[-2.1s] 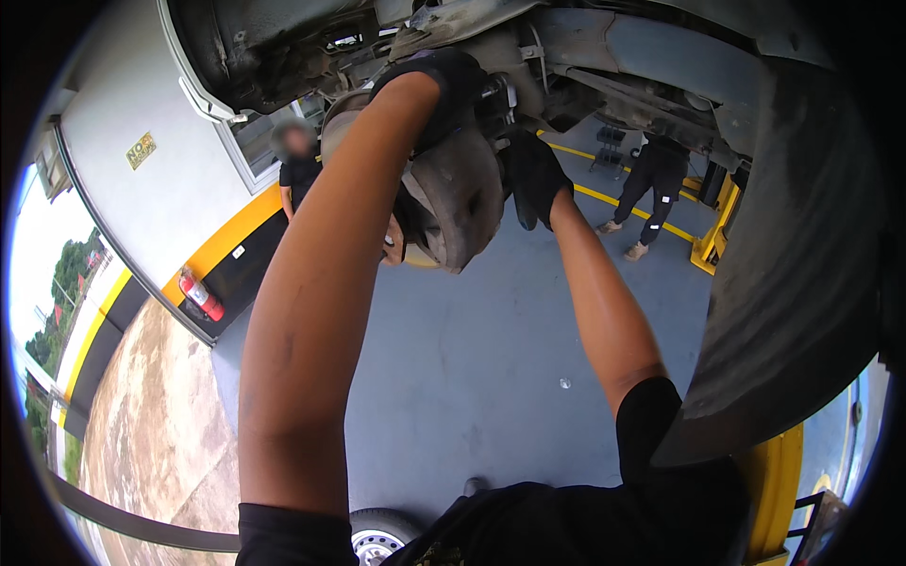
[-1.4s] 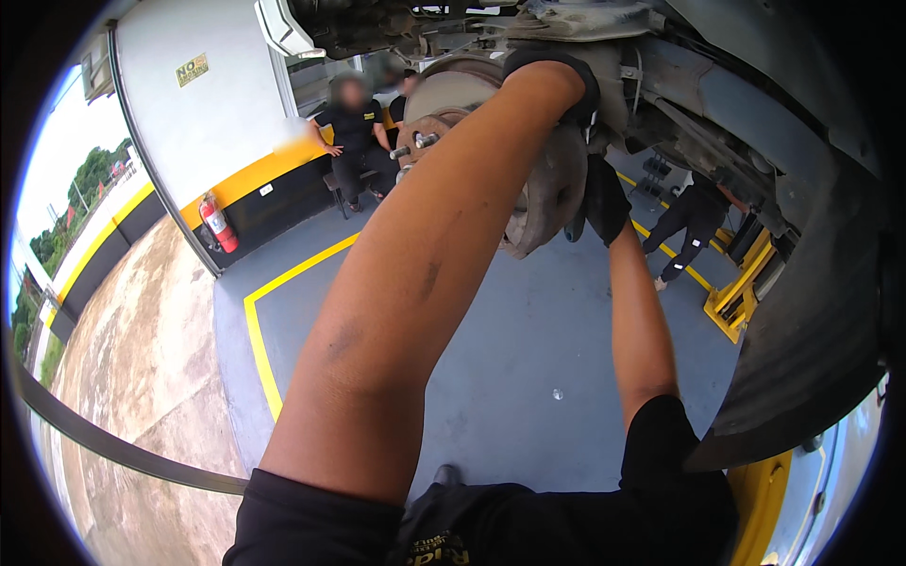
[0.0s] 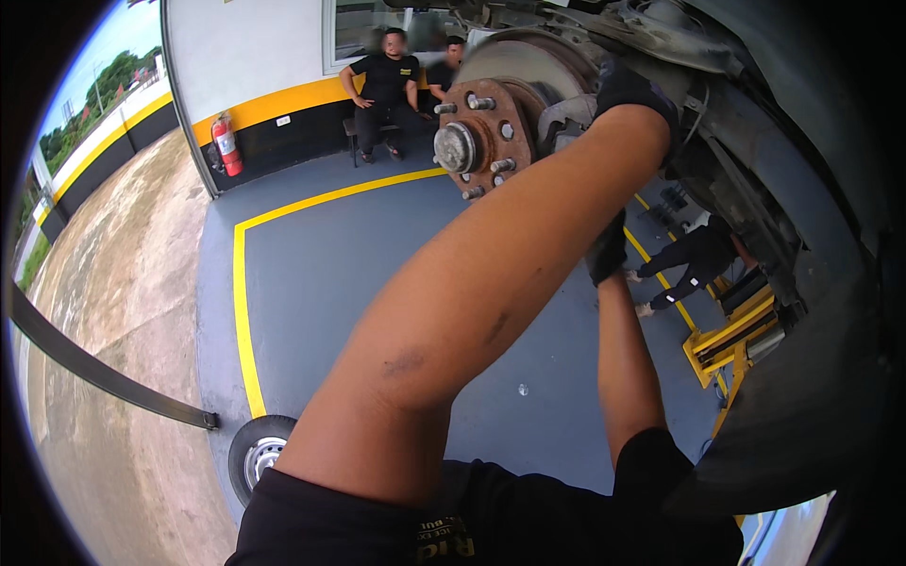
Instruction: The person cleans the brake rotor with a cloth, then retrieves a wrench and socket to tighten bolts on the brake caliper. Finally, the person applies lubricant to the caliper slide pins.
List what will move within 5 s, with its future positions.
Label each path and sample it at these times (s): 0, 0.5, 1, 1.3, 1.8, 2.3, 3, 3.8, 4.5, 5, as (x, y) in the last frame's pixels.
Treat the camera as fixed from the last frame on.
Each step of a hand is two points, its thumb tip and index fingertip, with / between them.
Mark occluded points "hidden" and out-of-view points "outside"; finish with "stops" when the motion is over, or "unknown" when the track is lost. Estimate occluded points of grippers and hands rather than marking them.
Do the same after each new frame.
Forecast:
ratchet wrench with teal handle: hidden hidden (595, 242) (601, 208) (605, 182) (624, 196) hidden hidden hidden hidden
left hand: (660, 110)/(656, 85) (647, 133)/(647, 118) (649, 143)/(647, 117) (633, 116)/(624, 96) (576, 87)/(571, 78) (607, 102)/(587, 80) (493, 150)/(502, 128) (306, 278)/(310, 281) (298, 212)/(299, 219) (368, 183)/(365, 190)
right hand: (612, 195)/(598, 201) (617, 178)/(587, 181) (620, 192)/(597, 204) (617, 188)/(589, 210) (610, 191)/(580, 217) (636, 187)/(604, 223) (675, 221)/(667, 204) (638, 350)/(636, 332) (417, 243)/(411, 255) (503, 168)/(500, 171)

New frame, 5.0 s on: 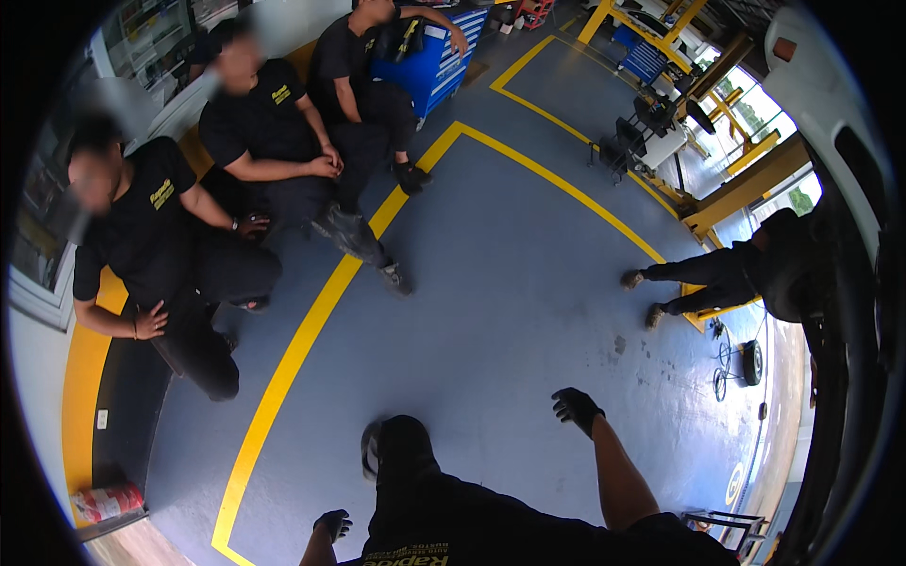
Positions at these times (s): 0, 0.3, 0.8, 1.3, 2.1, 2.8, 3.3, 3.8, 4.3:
blue tool cabinet drawer: (450, 65) (450, 65) (450, 65) (460, 52) (455, 53) (481, 53) (481, 56) (486, 50) (485, 46)
left hand: (345, 512)/(349, 516) (360, 345)/(356, 360) (521, 94)/(524, 100) (461, 42)/(461, 44) (457, 59)/(458, 62) (498, 63)/(502, 69) (510, 65)/(508, 66) (512, 56)/(510, 59) (505, 48)/(502, 52)
right hand: (560, 396)/(554, 398) (587, 381)/(580, 387) (596, 288)/(589, 293) (621, 162)/(618, 168) (528, 45)/(529, 51) (505, 41)/(505, 43) (503, 49)/(505, 51) stops

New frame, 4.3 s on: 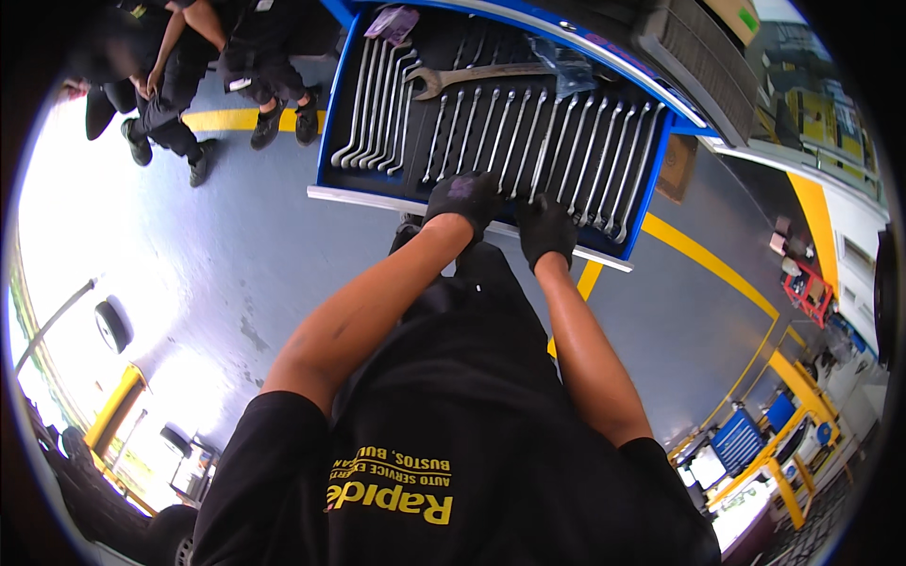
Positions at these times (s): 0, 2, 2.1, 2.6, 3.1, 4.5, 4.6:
smaller silver combination wrench: (511, 143) (60, 343) (62, 349) (43, 338) (55, 335) (64, 460) (65, 463)
larger silver combination wrench: (542, 153) hidden hidden (37, 282) (32, 293) (78, 465) (81, 469)
left hand: (501, 198)/(491, 192) (121, 320)/(124, 318) (115, 329)/(122, 325) (75, 337)/(78, 333) (86, 340)/(86, 338) (63, 448)/(66, 451) (63, 451)/(66, 454)
right hand: (521, 206)/(531, 207) (278, 147)/(290, 146) (197, 170)/(204, 165) (56, 246)/(63, 245) (42, 267)/(45, 269) (74, 458)/(74, 460) (76, 462)/(75, 464)

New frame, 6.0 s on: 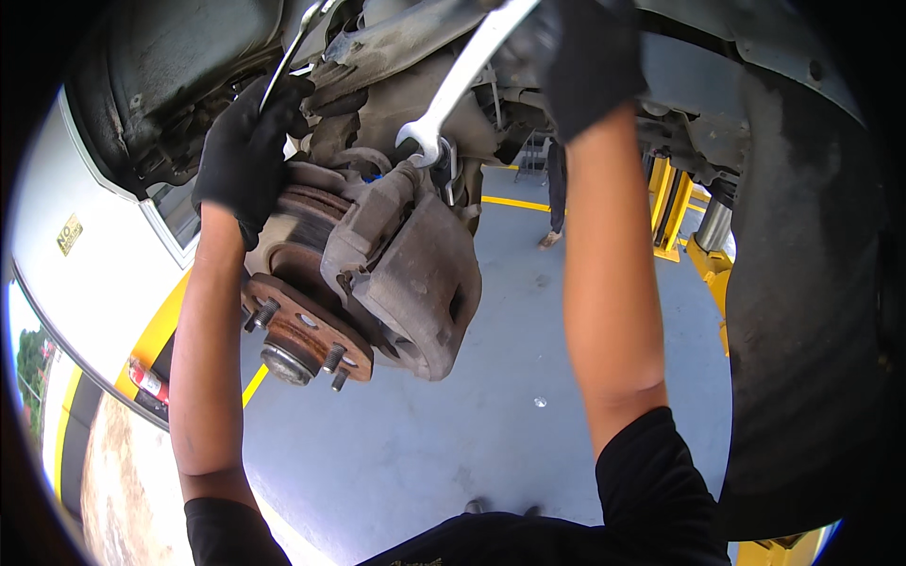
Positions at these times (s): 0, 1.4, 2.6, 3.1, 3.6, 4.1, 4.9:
smaller silver combination wrench: (287, 59) (320, 75) (385, 131) (376, 121) (387, 130) (389, 131) (260, 100)
larger silver combination wrench: (474, 59) (391, 28) (363, 56) (355, 61) (342, 64) (330, 77) (325, 88)
left hand: (279, 107)/(295, 85) (295, 122)/(312, 113) (356, 154)/(322, 161) (361, 141)/(339, 153) (352, 149)/(337, 157) (348, 158)/(345, 156) (238, 129)/(244, 121)
right hand: outside outside (328, 7)/outside (342, 41)/(299, 28) (320, 52)/(291, 38) (302, 63)/(299, 60) (307, 73)/(290, 87)

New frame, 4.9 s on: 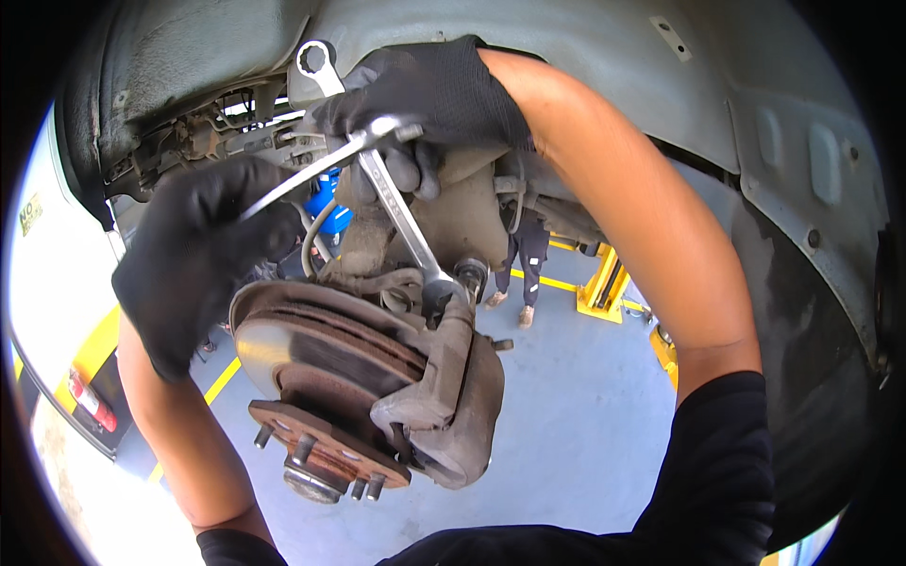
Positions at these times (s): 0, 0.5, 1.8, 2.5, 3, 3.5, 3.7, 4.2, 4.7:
ratchet wrench with teal handle: (471, 276) (471, 276) (481, 284) (465, 298) (482, 321) (486, 311) (482, 319) stops
smaller silver combination wrench: (304, 174) (311, 33) (330, 207) (315, 180) (327, 195) (322, 184) (320, 179) hidden hidden
larger silver combination wrench: (379, 177) (380, 179) (378, 180) (358, 167) (369, 167) (377, 157) (361, 160) (362, 174) (347, 181)
left hand: (272, 207)/(278, 196) (335, 61)/(336, 36) (341, 68)/(321, 47) (346, 84)/(355, 82) (333, 75)/(318, 53) (326, 110)/(312, 120) (306, 119)/(294, 122) (292, 136)/(284, 126) (272, 140)/(261, 127)
right hand: (367, 154)/(332, 158) (382, 167)/(343, 149) (472, 302)/(446, 298) (454, 341)/(438, 338) (486, 311)/(462, 362) (488, 313)/(452, 319) (485, 305)/(453, 343) (490, 312)/(455, 346) (483, 310)/(447, 346)

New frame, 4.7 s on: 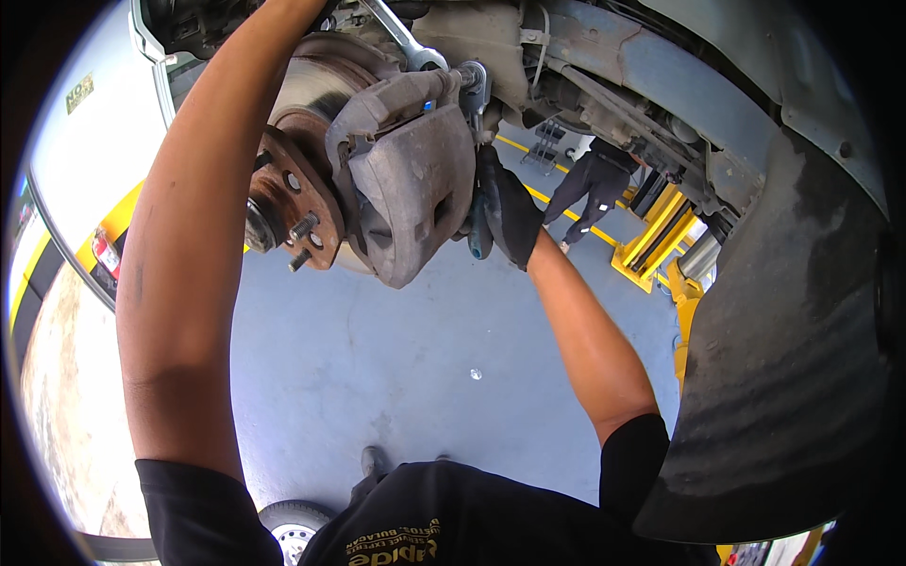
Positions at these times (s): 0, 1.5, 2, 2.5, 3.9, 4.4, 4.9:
ratchet wrench with teal handle: (480, 156) (508, 161) (533, 152) (523, 158) (482, 168) (484, 178) (479, 185)
larger silver combination wrench: (389, 20) outside outside outside hidden (519, 62) hidden
right hand: (488, 142)/(446, 177) (521, 155)/(511, 206) (544, 143)/(550, 199) (530, 160)/(509, 188) (485, 196)/(470, 165) (481, 204)/(462, 174) (473, 207)/(460, 173)

